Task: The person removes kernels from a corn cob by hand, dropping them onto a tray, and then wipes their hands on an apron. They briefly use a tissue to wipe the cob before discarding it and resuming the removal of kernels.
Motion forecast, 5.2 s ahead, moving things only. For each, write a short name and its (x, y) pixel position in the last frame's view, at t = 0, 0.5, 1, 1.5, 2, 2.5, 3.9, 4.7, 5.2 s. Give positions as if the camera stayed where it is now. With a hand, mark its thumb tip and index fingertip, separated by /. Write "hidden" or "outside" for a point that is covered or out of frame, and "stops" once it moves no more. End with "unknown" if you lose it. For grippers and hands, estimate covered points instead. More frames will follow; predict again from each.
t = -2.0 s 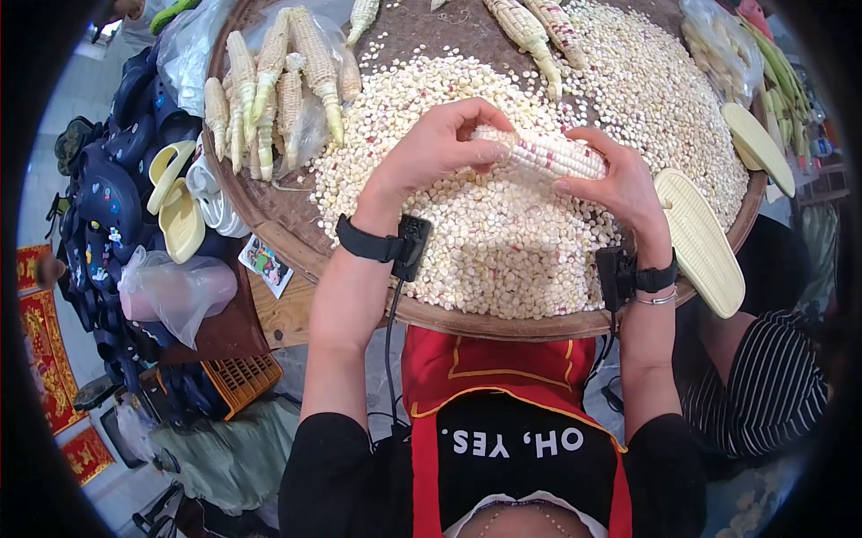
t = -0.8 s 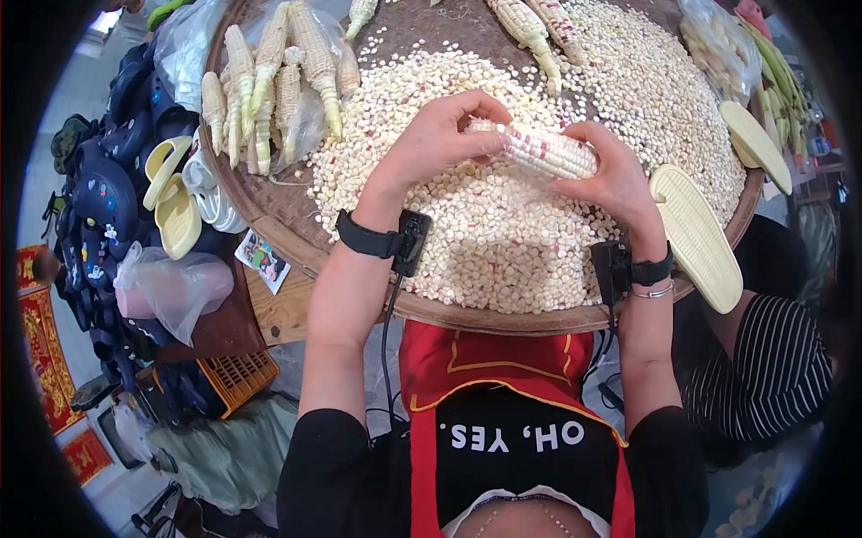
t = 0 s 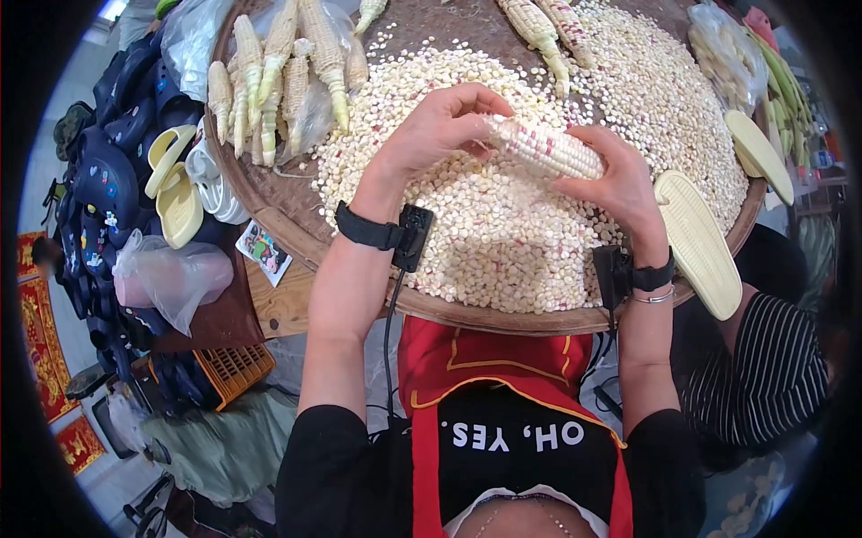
left hand: (501, 128)/(504, 117) (512, 136)/(510, 121) (505, 135)/(506, 130) (511, 134)/(515, 122) (513, 142)/(515, 131) (500, 127)/(511, 120) (503, 126)/(515, 117) (508, 140)/(513, 129) (506, 149)/(509, 137)

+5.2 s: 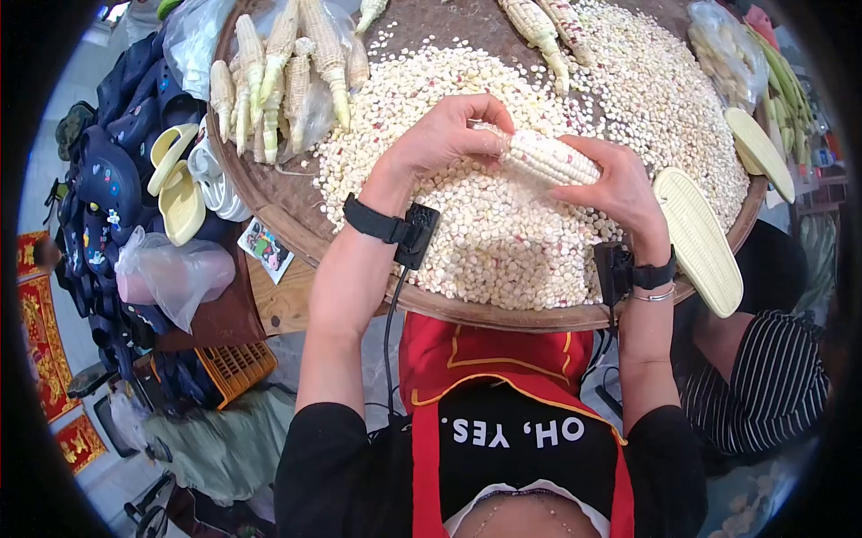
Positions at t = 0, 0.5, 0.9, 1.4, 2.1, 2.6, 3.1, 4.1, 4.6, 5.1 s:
left hand: (505, 146)/(508, 134) (508, 151)/(510, 140) (507, 146)/(514, 139) (515, 145)/(523, 125) (516, 134)/(526, 114) (510, 137)/(516, 120) stops
right hand: (553, 193)/(562, 143) (560, 199)/(564, 150) (563, 193)/(568, 147) (566, 188)/(572, 151) (570, 171)/(575, 133) (557, 185)/(566, 139) (564, 185)/(569, 139) (565, 178)/(567, 137) (556, 180)/(561, 126) (557, 185)/(559, 132)

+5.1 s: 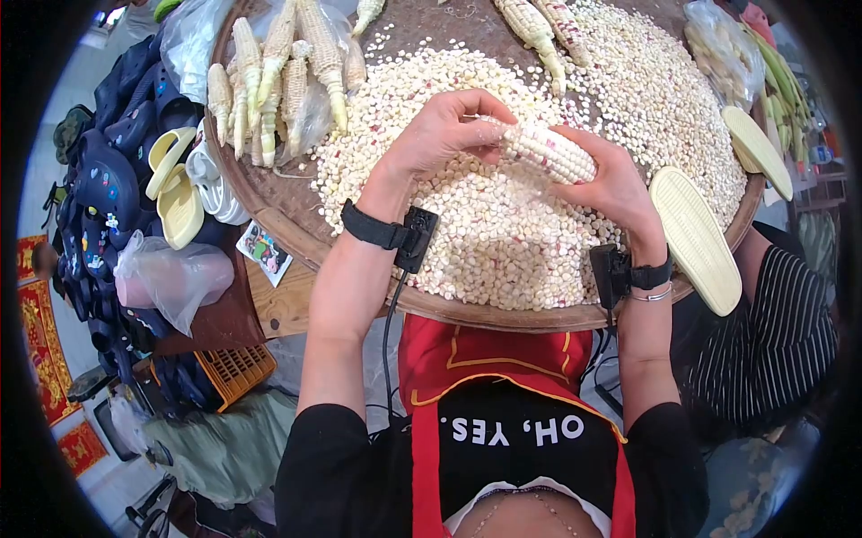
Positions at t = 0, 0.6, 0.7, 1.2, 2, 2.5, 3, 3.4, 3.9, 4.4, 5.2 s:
left hand: (503, 132)/(510, 122) (509, 138)/(513, 124) (510, 138)/(514, 123) (506, 136)/(510, 126) (511, 136)/(509, 124) (502, 127)/(512, 117) (505, 124)/(507, 115) (511, 134)/(513, 120) (504, 132)/(509, 122) (512, 138)/(516, 123) (486, 122)/(502, 111)

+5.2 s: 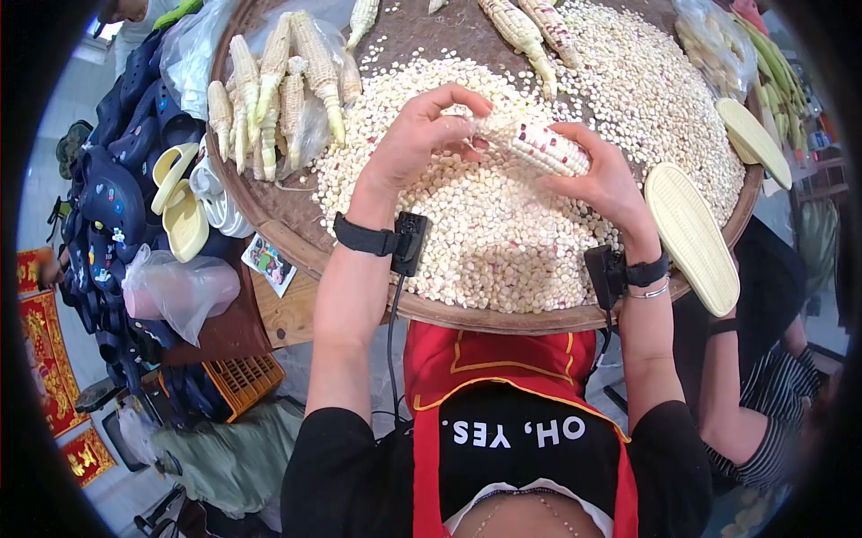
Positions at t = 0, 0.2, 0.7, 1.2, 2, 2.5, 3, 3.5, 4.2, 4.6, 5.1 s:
white corn cob with purple speckles: (532, 144) (531, 144) (524, 148) (521, 147) (517, 141) (515, 139) (514, 137) (512, 135) (517, 133) (534, 139) (560, 125)
left hand: (475, 129)/(491, 117) (489, 130)/(496, 116) (498, 140)/(499, 129) (492, 137)/(496, 127) (471, 102)/(477, 107) (397, 252)/(408, 246) (480, 363)/(493, 345) (511, 316)/(510, 280) (455, 356)/(467, 350) (416, 261)/(431, 236) (546, 101)/(539, 80)
right hand: (546, 183)/(552, 134) (545, 179)/(549, 129) (535, 181)/(541, 135) (534, 184)/(540, 135) (531, 175)/(540, 131) (533, 161)/(545, 120) (524, 176)/(536, 119) (526, 165)/(533, 115) (528, 162)/(535, 114) (544, 178)/(548, 121) (559, 175)/(565, 111)

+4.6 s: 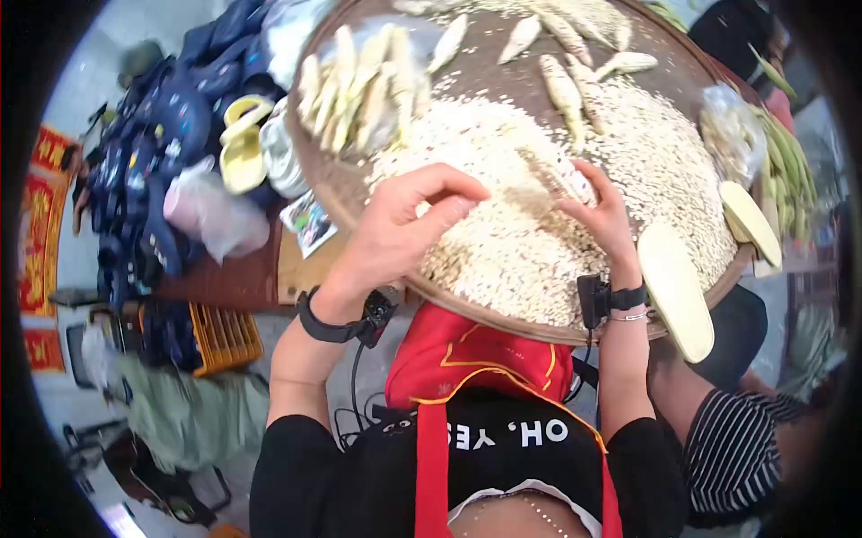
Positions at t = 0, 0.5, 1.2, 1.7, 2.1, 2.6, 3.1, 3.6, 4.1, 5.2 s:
white corn cob with purple speckles: (556, 175) (576, 163) (586, 148) (570, 154) (563, 158) (557, 160) (553, 163) stops
left hand: (469, 206)/(481, 195) (569, 140)/(568, 128) (539, 105)/(548, 104) (545, 135)/(545, 129) (540, 144)/(539, 136) (539, 146)/(536, 142) (534, 145)/(536, 143) (525, 138)/(530, 139) (534, 149)/(535, 145) (537, 150)/(536, 145)
right hand: (558, 204)/(570, 164) (569, 200)/(583, 158) (604, 186)/(630, 154) (593, 189)/(609, 149) (588, 191)/(602, 152) (584, 190)/(594, 155) (577, 199)/(586, 159) (570, 199)/(586, 162) (567, 199)/(588, 165) (562, 196)/(586, 162)

